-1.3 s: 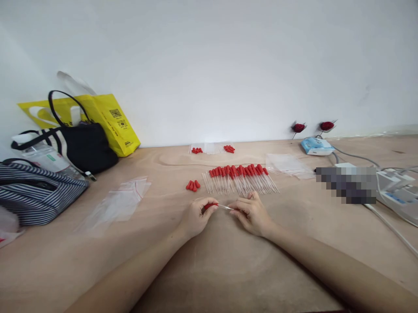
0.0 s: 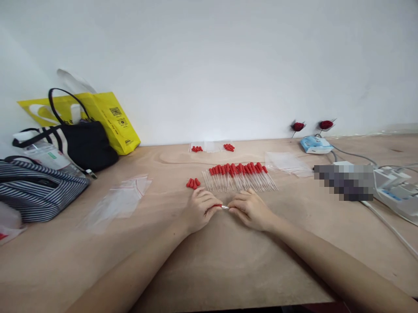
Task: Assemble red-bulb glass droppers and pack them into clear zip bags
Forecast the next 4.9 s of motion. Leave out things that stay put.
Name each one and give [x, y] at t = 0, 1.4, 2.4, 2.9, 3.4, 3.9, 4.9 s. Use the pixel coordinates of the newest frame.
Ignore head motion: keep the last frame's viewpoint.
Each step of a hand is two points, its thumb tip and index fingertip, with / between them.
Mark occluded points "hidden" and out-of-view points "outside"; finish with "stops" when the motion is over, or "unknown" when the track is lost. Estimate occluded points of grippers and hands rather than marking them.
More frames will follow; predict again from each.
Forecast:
red rubber bulb: [218, 207] [221, 178] hidden hidden hidden hidden hidden
red rubber bulb: hidden hidden [190, 184] [210, 201] [213, 201] [213, 199] [214, 208]
clear glass dropper tube: hidden hidden hidden [230, 207] [230, 202] [228, 199] [227, 207]
left hand: [220, 206]/[221, 204] [194, 188]/[191, 182] [193, 184]/[194, 185] [207, 204]/[209, 200] [213, 203]/[215, 203] [213, 202]/[216, 198] [220, 208]/[221, 210]
right hand: [231, 209]/[229, 211] [221, 180]/[222, 182] [227, 189]/[228, 189] [242, 207]/[244, 206] [239, 201]/[242, 204] [237, 203]/[232, 204] [235, 208]/[230, 210]

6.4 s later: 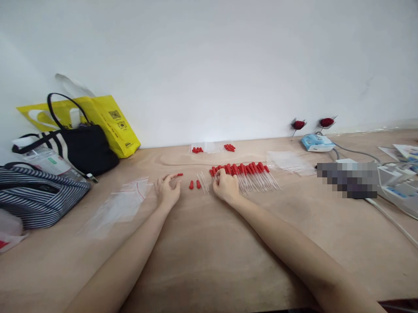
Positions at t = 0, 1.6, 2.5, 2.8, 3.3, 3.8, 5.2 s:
red rubber bulb: [178, 176] hidden [216, 197] [216, 197] [217, 205] [219, 208] [217, 203]
clear glass dropper tube: hidden hidden [232, 199] [229, 199] [227, 205] stops
right hand: [217, 181]/[217, 176] [245, 193]/[244, 195] [240, 204]/[239, 208] [238, 205]/[234, 206] [237, 210]/[230, 208] [241, 207]/[233, 208] [234, 208]/[233, 210]

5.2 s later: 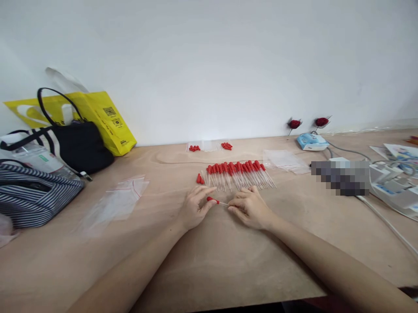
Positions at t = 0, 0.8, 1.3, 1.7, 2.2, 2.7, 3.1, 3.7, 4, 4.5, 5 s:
red rubber bulb: [213, 200] [233, 176] hidden hidden hidden hidden hidden hidden hidden hidden hidden
red rubber bulb: [199, 178] [199, 178] [194, 175] [192, 174] [192, 173] [195, 177] [205, 196] [208, 198] [209, 199] [213, 205] [213, 207]
clear glass dropper tube: hidden hidden hidden hidden [205, 177] [227, 203] [225, 203] [222, 199] [221, 201] [222, 205] [222, 206]
left hand: [213, 200]/[216, 190] [198, 188]/[197, 180] [197, 177]/[196, 172] [195, 176]/[194, 172] [195, 175]/[196, 172] [196, 181]/[197, 175] [208, 197]/[211, 196] [213, 200]/[214, 199] [212, 201]/[215, 202] [216, 208]/[216, 209] [218, 208]/[218, 211]
right hand: [230, 205]/[229, 208] [231, 178]/[231, 179] [205, 185]/[207, 184] [205, 185]/[211, 186] [213, 184]/[217, 189] [238, 203]/[243, 202] [230, 201]/[234, 202] [231, 200]/[230, 204] [230, 203]/[226, 206] [230, 204]/[227, 208] [227, 204]/[226, 210]

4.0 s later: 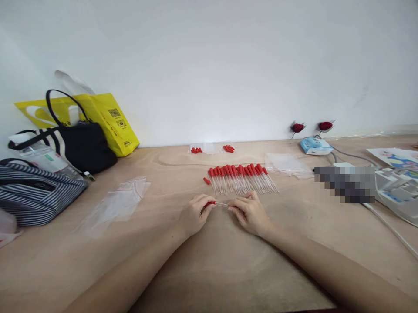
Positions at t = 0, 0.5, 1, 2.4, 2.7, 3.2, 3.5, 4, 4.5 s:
red rubber bulb: [211, 203] [214, 209] [215, 211] hidden hidden hidden hidden hidden hidden
red rubber bulb: [207, 181] [207, 181] [207, 181] [204, 181] [198, 183] [193, 184] [191, 184] [216, 200] [213, 200]
clear glass dropper tube: hidden hidden hidden hidden hidden hidden [201, 177] [232, 198] [226, 200]
left hand: [214, 204]/[216, 205] [217, 211]/[218, 212] [219, 212]/[219, 214] [208, 182]/[206, 183] [197, 184]/[199, 179] [192, 188]/[195, 185] [193, 185]/[195, 185] [215, 203]/[219, 202] [216, 201]/[219, 200]
right hand: [231, 207]/[228, 210] [231, 208]/[229, 212] [228, 207]/[227, 213] [231, 181]/[231, 182] [207, 182]/[210, 182] [211, 178]/[210, 179] [213, 181]/[213, 181] [248, 201]/[237, 194] [236, 206]/[229, 205]

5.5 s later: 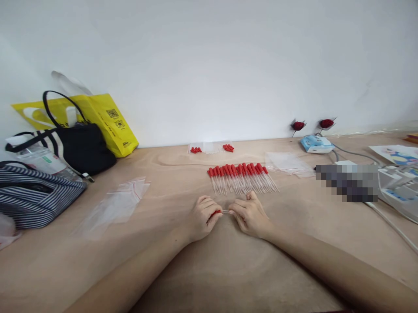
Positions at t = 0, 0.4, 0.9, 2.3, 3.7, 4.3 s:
red rubber bulb: [217, 211] [219, 212] [220, 189] hidden hidden hidden
clear glass dropper tube: [226, 211] [226, 211] [232, 196] hidden hidden hidden
left hand: [221, 213]/[222, 217] [222, 213]/[222, 217] [214, 201]/[213, 186] [206, 214]/[207, 199] unknown
right hand: [232, 211]/[231, 215] [232, 210]/[231, 216] [236, 196]/[235, 199] [249, 224]/[238, 207] [249, 211]/[243, 210] [244, 219]/[237, 217]

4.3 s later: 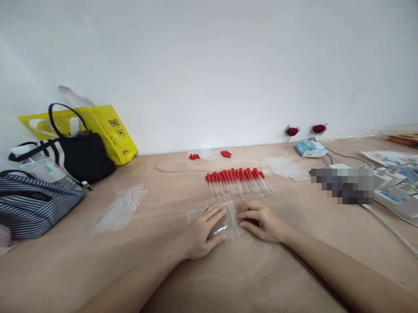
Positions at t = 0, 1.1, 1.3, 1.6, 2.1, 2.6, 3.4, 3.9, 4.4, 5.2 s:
clear zip bag: [216, 221] [221, 223] [223, 222] [223, 222] [223, 222] [224, 219] [227, 218] stops
red-bulb glass dropper: hidden hidden hidden hidden [234, 170] [256, 195] [230, 216] stops
left hand: [224, 237]/[226, 212] [219, 231]/[224, 211] [220, 230]/[224, 210] [220, 231]/[223, 211] [219, 231]/[222, 208] [220, 228]/[221, 206] [221, 227]/[221, 205] [216, 235]/[218, 211] stops
right hand: [242, 224]/[235, 223] [248, 245]/[236, 234] [240, 193]/[241, 197] [232, 170]/[231, 168] [233, 168]/[234, 169] [267, 182]/[267, 184] [238, 220]/[238, 218] [244, 207]/[238, 210] [232, 168]/[234, 169] [274, 178]/[275, 184]

